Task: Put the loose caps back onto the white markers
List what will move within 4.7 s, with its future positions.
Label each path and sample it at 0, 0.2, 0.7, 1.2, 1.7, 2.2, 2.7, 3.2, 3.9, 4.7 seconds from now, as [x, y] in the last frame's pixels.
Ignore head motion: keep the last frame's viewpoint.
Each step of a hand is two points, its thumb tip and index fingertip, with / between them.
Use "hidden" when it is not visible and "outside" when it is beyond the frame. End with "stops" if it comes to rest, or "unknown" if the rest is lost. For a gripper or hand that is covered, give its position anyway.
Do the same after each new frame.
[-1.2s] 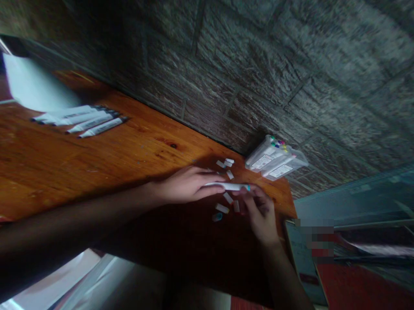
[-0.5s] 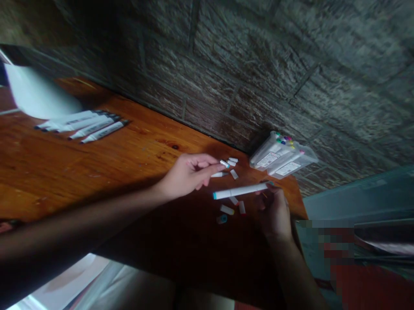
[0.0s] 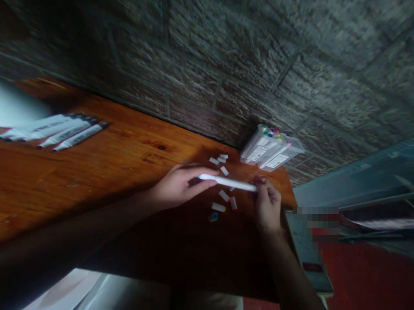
white marker with teal ends: [228, 183] [229, 180] [225, 183] [223, 189] [219, 193] [222, 186] [221, 185] [219, 182] [215, 173] [215, 173]
white cap with teal end: [213, 217] [213, 217] [213, 217] [213, 217] [213, 217] [213, 217] [213, 217] [213, 217] [226, 207] [232, 205]
white cap with yellow end: [219, 208] [219, 208] [219, 208] [219, 208] [219, 208] [219, 208] [219, 208] [219, 208] [219, 208] [223, 196]
left hand: [215, 188]/[221, 179] [215, 189]/[223, 180] [214, 184]/[217, 177] [212, 184]/[217, 178] [214, 200]/[219, 194] [212, 189]/[217, 184] [212, 190]/[218, 182] [212, 187]/[217, 178] [209, 178]/[212, 173] [210, 179]/[214, 173]
right hand: [257, 180]/[253, 189] [252, 179]/[249, 194] [256, 178]/[251, 191] [247, 182]/[244, 193] [243, 184]/[243, 194] [247, 185]/[239, 188] [246, 188]/[244, 186] [244, 188]/[242, 183] [220, 213]/[219, 207] [225, 208]/[225, 204]

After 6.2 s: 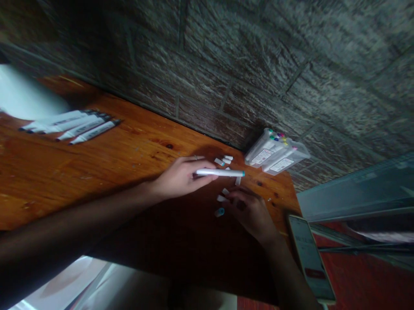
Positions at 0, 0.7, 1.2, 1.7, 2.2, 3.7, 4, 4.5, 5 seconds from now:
white marker with teal ends: [221, 172] [220, 173] [221, 174] [221, 176] [221, 178] stops
left hand: [215, 177]/[219, 172] [215, 178]/[218, 173] [215, 178]/[217, 173] [215, 180]/[218, 176] [215, 181]/[218, 178] [215, 183]/[218, 180] stops
right hand: [225, 204]/[225, 202] [222, 206]/[220, 200] [223, 206]/[220, 199] [229, 200]/[223, 195] [230, 199]/[228, 189] [231, 195]/[228, 191] [228, 200]/[229, 188] [228, 199]/[226, 197] [223, 202]/[223, 191]

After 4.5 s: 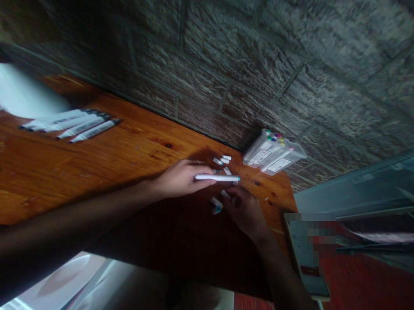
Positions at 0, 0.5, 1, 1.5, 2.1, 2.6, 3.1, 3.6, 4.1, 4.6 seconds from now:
right hand: [225, 197]/[224, 195] [220, 200]/[220, 189] [220, 200]/[218, 191] [217, 204]/[212, 197] [218, 204]/[213, 199] [222, 201]/[216, 199] [226, 196]/[221, 199] [223, 198]/[219, 202] [222, 199]/[218, 202] [218, 206]/[211, 202]

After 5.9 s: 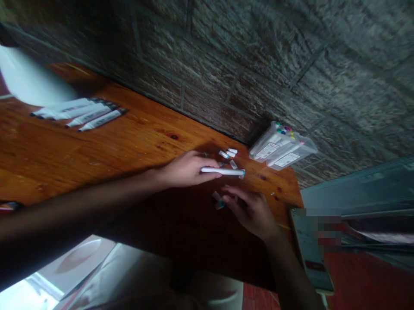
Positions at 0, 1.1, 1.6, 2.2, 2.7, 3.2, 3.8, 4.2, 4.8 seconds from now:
white marker with teal ends: [223, 171] [222, 171] [222, 171] [216, 182] [215, 184] [218, 185] [216, 183] [217, 182] [215, 180]
white cap with teal end: [220, 205] [220, 205] [220, 205] [220, 205] [215, 212] [241, 186] [242, 182] [240, 184] [238, 184]
white cap with yellow end: [218, 197] [218, 197] [218, 197] [218, 197] [218, 197] [218, 195] [206, 214] [198, 226] hidden
white cap with orange-red end: [228, 189] [230, 186] [228, 188] hidden hidden [226, 199] stops
left hand: [217, 176]/[220, 172] [218, 175]/[219, 173] [218, 176]/[218, 174] [214, 181]/[214, 182] [214, 185]/[213, 185] [212, 187]/[214, 184] [212, 184]/[214, 183] [215, 181]/[219, 179] [215, 178]/[216, 178]
right hand: [224, 199]/[219, 191] [226, 195]/[222, 189] [224, 198]/[220, 193] [222, 203]/[216, 199] [217, 211]/[215, 206] [238, 191]/[237, 184] [244, 183]/[240, 177] [239, 184]/[238, 179] [190, 239]/[185, 228]

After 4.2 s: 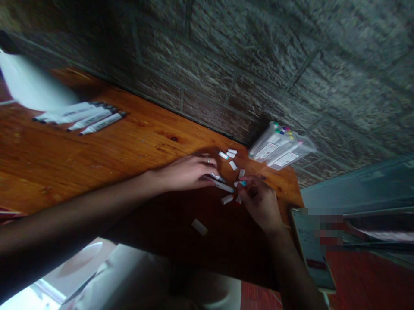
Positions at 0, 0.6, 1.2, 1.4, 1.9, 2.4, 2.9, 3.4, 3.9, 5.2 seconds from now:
white marker with teal ends: [217, 183] [215, 181] [215, 180] [216, 180] [216, 185] [221, 148] [215, 150] [208, 142] [210, 144] [217, 162]
white cap with orange-red end: [227, 199] [227, 199] [227, 199] [227, 199] [227, 199] [227, 199] [227, 199] [226, 198] [226, 195] [236, 209]
left hand: [215, 182]/[219, 180] [215, 178]/[216, 179] [212, 174]/[213, 177] [211, 175]/[212, 177] [213, 186]/[215, 185] [217, 156]/[223, 151] [219, 156]/[221, 148] [214, 141]/[211, 141] [214, 143]/[211, 143] [220, 170]/[218, 170]
right hand: [239, 185]/[238, 180] [191, 239]/[186, 228] [244, 182]/[244, 180] [248, 179]/[249, 179] [238, 182]/[237, 180] [240, 184]/[240, 180] [234, 190]/[233, 185] [226, 201]/[222, 201] [226, 199]/[222, 195] [232, 192]/[229, 192]

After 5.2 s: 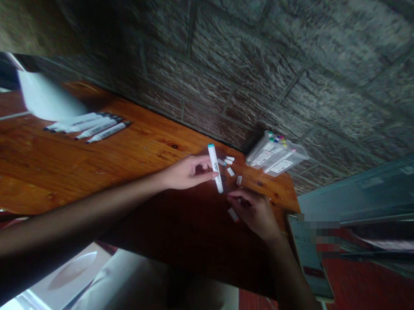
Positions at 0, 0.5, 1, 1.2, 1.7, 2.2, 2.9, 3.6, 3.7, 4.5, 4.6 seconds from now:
white marker with teal ends: [215, 169] [210, 156] [207, 158] [208, 162] [208, 169] [211, 174] [215, 184] [213, 188] stops
white cap with teal end: hidden [235, 193] [237, 191] [235, 190] [234, 190] [237, 187] [247, 186] [250, 184] [251, 183] [249, 183] [246, 178]
left hand: [218, 177]/[216, 177] [217, 161]/[214, 161] [214, 154]/[210, 158] [216, 160]/[212, 163] [221, 164]/[217, 170] [219, 177]/[219, 179] [210, 188]/[213, 186] [209, 190]/[213, 188] stops
right hand: [230, 199]/[227, 198] [233, 194]/[234, 187] [234, 192]/[233, 187] [234, 191]/[234, 186] [234, 193]/[235, 184] [237, 191]/[238, 185] [245, 186]/[245, 183] [246, 184]/[247, 179] [246, 184]/[248, 180] [244, 186]/[251, 186] [246, 185]/[249, 185]

